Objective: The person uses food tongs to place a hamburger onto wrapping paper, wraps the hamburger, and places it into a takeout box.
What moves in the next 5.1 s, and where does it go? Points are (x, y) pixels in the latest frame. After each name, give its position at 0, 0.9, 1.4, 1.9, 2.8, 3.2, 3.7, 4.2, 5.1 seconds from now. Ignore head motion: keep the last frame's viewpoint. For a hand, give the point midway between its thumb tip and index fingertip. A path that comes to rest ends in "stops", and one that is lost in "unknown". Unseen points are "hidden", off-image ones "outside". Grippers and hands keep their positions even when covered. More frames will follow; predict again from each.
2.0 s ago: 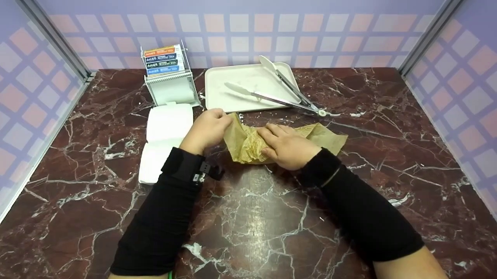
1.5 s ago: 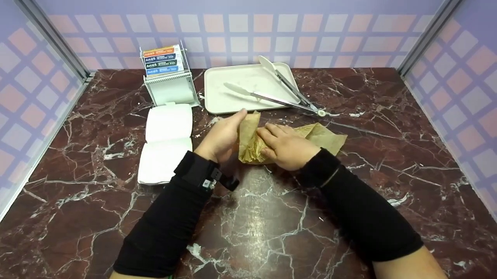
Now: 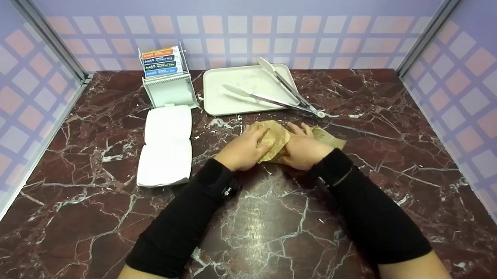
hamburger wrapped in brown paper: (272, 143) (277, 143) (281, 145) (281, 145) (282, 148) (281, 148) (281, 148) stops
right hand: (272, 145) (269, 141) (283, 125) (288, 135) (286, 135) (285, 136) (285, 136) (285, 136) (287, 127)

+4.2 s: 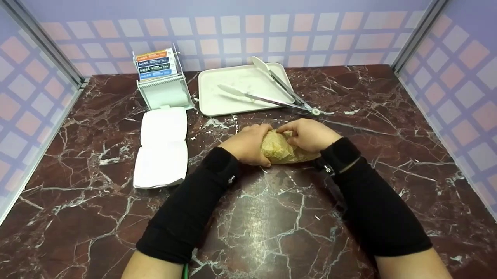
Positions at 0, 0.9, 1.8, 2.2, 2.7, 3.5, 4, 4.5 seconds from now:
hamburger wrapped in brown paper: (276, 147) (273, 148) (275, 147) (274, 147) (274, 146) (268, 146) (263, 147) (260, 145)
left hand: (270, 146) (257, 148) stops
right hand: (280, 134) (282, 126) (301, 128) (295, 112) (294, 108) (272, 113) (267, 120) (261, 129)

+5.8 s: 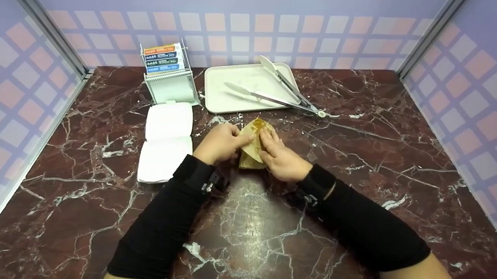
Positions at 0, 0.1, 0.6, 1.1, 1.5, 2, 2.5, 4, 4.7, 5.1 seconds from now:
left hand: (245, 139) (243, 140) (241, 141) (244, 143) (244, 143) (245, 145) (245, 145) (249, 140) (257, 141) (221, 118)
right hand: (257, 138) (257, 138) (260, 139) (261, 144) stops

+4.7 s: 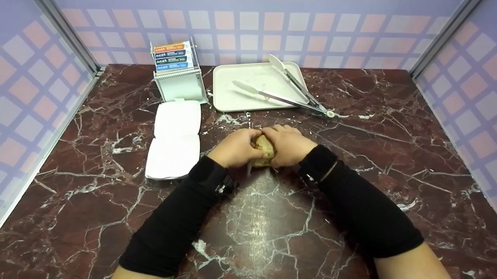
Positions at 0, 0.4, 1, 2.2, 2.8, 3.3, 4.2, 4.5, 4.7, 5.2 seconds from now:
white clamshell takeout box: (175, 137) (175, 137) (176, 139) (182, 158) stops
left hand: (264, 140) (228, 117) (180, 112) (194, 141) (164, 88) (172, 85) (172, 90) (176, 88) (182, 93) (177, 89)

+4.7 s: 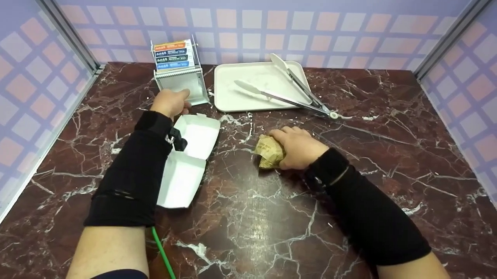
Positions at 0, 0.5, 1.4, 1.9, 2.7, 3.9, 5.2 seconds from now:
left hand: (182, 92) (178, 88) (170, 92) (171, 97) (170, 103) (155, 70) (164, 59)

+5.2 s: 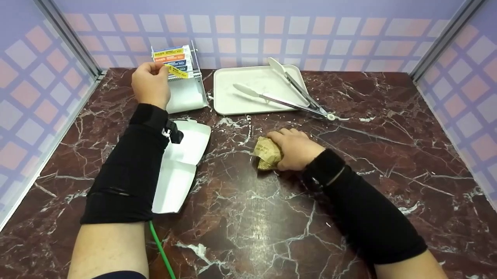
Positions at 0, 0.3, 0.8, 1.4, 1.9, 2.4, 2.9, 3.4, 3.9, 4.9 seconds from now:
yellow sticker label: (178, 71) (181, 72) (203, 67) (257, 100) (263, 120) (263, 128) (262, 132) (262, 136) (261, 138) (263, 140)
left hand: (164, 64) (165, 60) (189, 56) (238, 93) (244, 113) (243, 122) (249, 128) (250, 130) (250, 134) (257, 133)

